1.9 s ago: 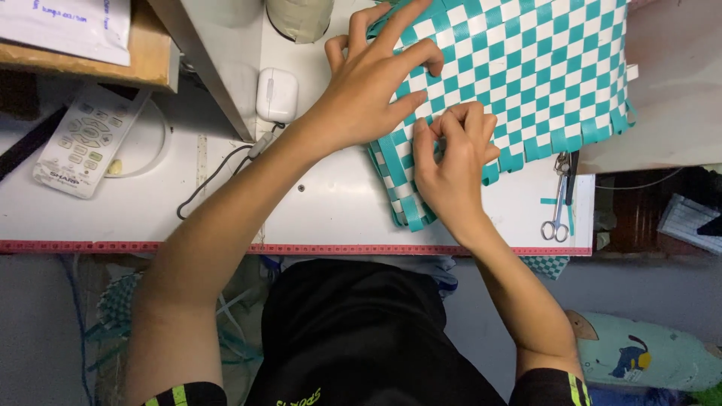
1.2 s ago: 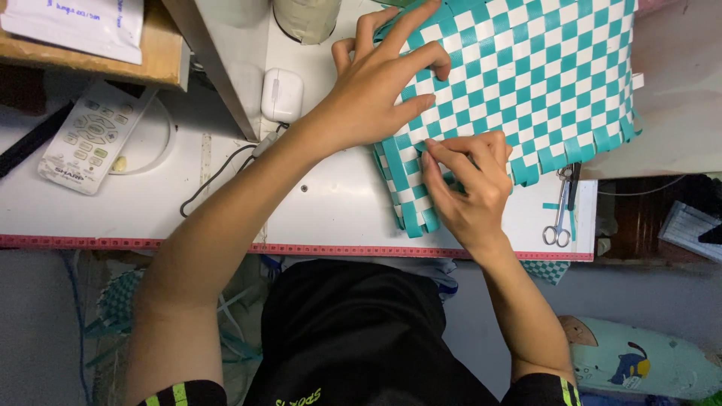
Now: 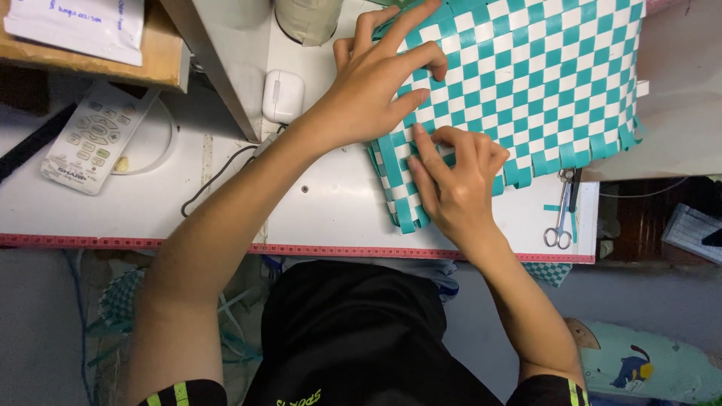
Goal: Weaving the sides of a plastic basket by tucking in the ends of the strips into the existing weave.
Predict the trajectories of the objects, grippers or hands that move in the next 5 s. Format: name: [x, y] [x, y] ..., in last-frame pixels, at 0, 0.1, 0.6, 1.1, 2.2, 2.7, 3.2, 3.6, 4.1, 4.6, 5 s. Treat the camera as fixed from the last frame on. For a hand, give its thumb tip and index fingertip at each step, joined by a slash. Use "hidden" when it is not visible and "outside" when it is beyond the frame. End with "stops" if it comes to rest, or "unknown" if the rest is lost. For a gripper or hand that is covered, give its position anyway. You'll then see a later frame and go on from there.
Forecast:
teal and white woven plastic basket: [508, 92] [509, 93] [505, 92] [507, 89] [511, 90] [512, 90] [516, 94] [516, 97] [520, 107] stops
left hand: [415, 91]/[433, 83] [417, 91]/[431, 86] [409, 86]/[430, 84] [406, 69]/[429, 81] [410, 57]/[450, 52] [402, 105]/[396, 114] [413, 109]/[407, 124] [421, 89]/[417, 114] [419, 101]/[444, 92] [417, 98]/[447, 94] [422, 102]/[447, 97]
right hand: [415, 152]/[415, 129] [409, 158]/[417, 130] [409, 154]/[407, 122] [409, 147]/[405, 108] [415, 90]/[414, 97] [420, 89]/[422, 97] [401, 130]/[434, 105] [424, 125]/[426, 117] [434, 146]/[423, 141] [428, 146]/[422, 135] [426, 149]/[420, 139]

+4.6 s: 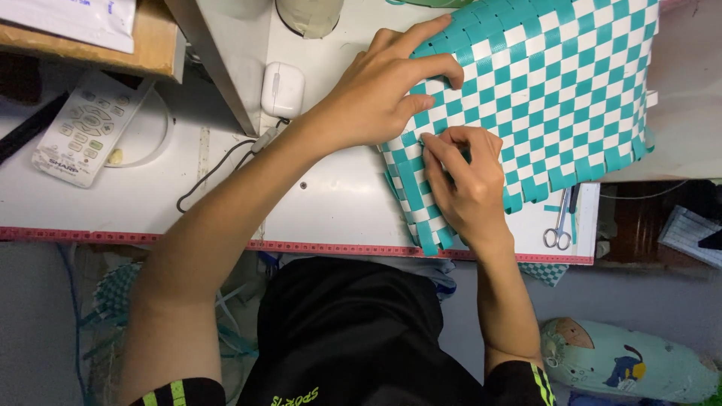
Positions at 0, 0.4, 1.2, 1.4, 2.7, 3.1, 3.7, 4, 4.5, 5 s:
left hand: [420, 96]/[450, 92] [425, 100]/[450, 95] [426, 103]/[449, 107] [419, 98]/[444, 108] [422, 94]/[450, 102] [427, 90]/[452, 93] stops
right hand: [430, 144]/[425, 134] [428, 148]/[423, 137] [429, 146]/[430, 152] [437, 150]/[434, 153] [459, 194]/[470, 159] [480, 243]/[467, 217] [447, 234]/[448, 220] [446, 230]/[477, 232] [455, 234]/[451, 239] [440, 221]/[472, 224]

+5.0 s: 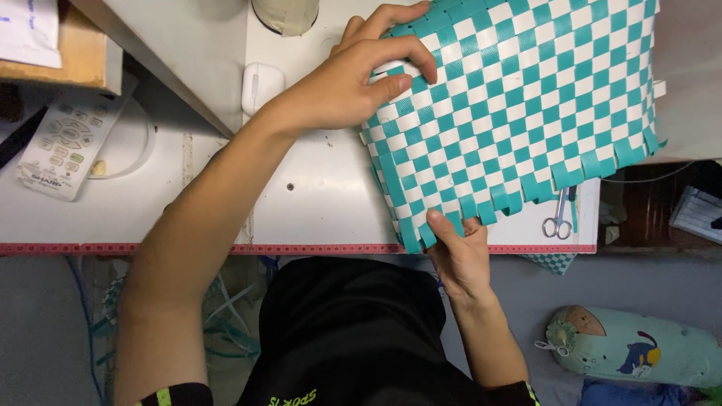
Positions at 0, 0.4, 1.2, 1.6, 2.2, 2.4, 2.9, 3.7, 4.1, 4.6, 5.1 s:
left hand: [403, 80]/[430, 84] [405, 75]/[430, 81] [413, 71]/[431, 78] [410, 75]/[431, 79] [415, 64]/[431, 71] [413, 64]/[432, 71] [414, 68]/[430, 74] [416, 63]/[432, 70] stops
right hand: [431, 215]/[465, 217] [454, 225]/[452, 242] [434, 218]/[435, 231] [435, 212]/[439, 250] [517, 220]/[525, 235] [567, 204]/[551, 213] [559, 174]/[547, 153] [451, 253]/[442, 246] [447, 243]/[443, 270] [444, 238]/[445, 265] [454, 230]/[427, 212]

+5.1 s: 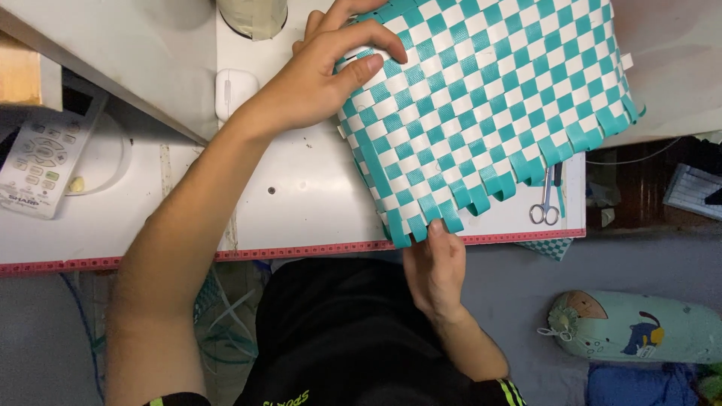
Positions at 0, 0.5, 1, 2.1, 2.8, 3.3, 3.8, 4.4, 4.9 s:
teal and white woven plastic basket: [484, 90] [482, 91] [482, 90] [490, 78] [492, 81] [489, 81] [492, 78] [487, 76] [493, 67]
left hand: [381, 57]/[398, 64] [381, 58]/[398, 65] [381, 59]/[400, 64] [378, 172]/[365, 151] [374, 157]/[355, 155] [372, 137]/[360, 139] [375, 119]/[357, 119] [375, 104]/[352, 111] [383, 126]/[371, 123]
right hand: [434, 221]/[408, 206] [431, 231]/[411, 237] [416, 228]/[420, 251] [403, 229]/[428, 261] [393, 229]/[394, 237] [392, 219]/[430, 247] [393, 208]/[437, 233] [396, 205]/[430, 235] [405, 197]/[413, 222]

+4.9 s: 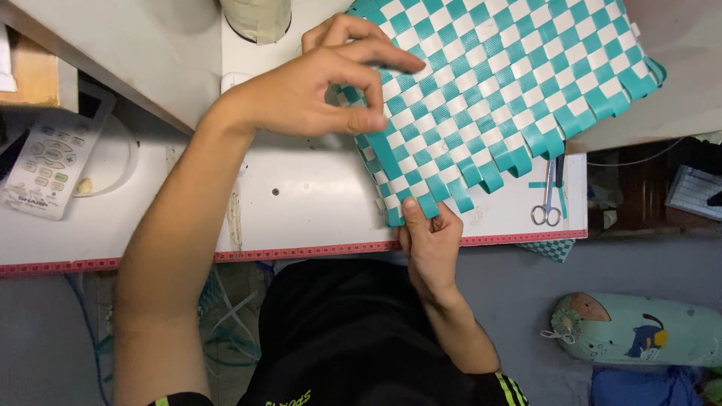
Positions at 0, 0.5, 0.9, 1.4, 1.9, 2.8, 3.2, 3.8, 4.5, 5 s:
teal and white woven plastic basket: [494, 72] [490, 71] [481, 73] [480, 75] [479, 87] [472, 100] [469, 88] [464, 86] [465, 85] [459, 84]
left hand: [386, 130]/[374, 128] [397, 165]/[374, 152] [382, 152]/[359, 155] [388, 146]/[362, 147] [437, 163]/[382, 172] [453, 81]/[458, 98] [444, 74]/[450, 90] [415, 78]/[444, 86] [418, 87]/[445, 87] [384, 99]/[426, 103]
right hand: [408, 199]/[415, 225] [412, 198]/[424, 221] [405, 198]/[423, 223] [393, 261]/[412, 283] [411, 181]/[403, 179] [411, 219]/[419, 241] [410, 200]/[425, 224] [414, 198]/[429, 223] [400, 194]/[412, 212] [395, 186]/[396, 201]

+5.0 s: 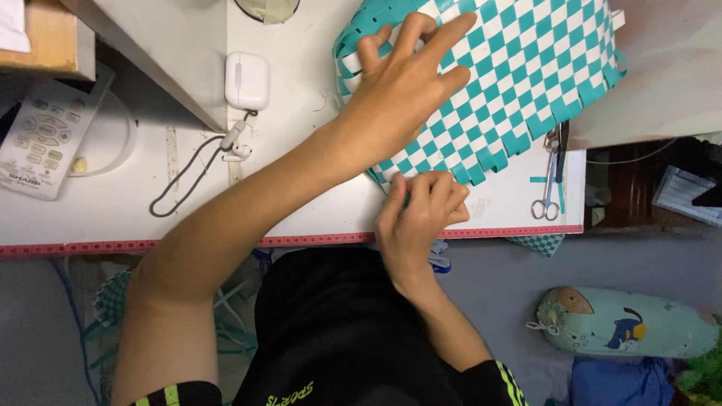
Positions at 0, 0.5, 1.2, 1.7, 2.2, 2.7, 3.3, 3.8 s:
teal and white woven plastic basket: [474, 74] [476, 72] [480, 69] [504, 63] [511, 63] [521, 64] stops
left hand: [395, 87]/[440, 93] [405, 87]/[435, 96] [388, 86]/[424, 107] [384, 117]/[365, 136] [383, 134]/[373, 144] [380, 135]/[374, 138] [376, 126]/[372, 139] [385, 116]/[365, 126]
right hand: [404, 177]/[404, 192] [392, 184]/[396, 196] [396, 181]/[399, 192] [391, 173]/[397, 187] [437, 205]/[442, 215] [408, 185]/[423, 166] [416, 180]/[423, 184] [421, 182]/[428, 179]

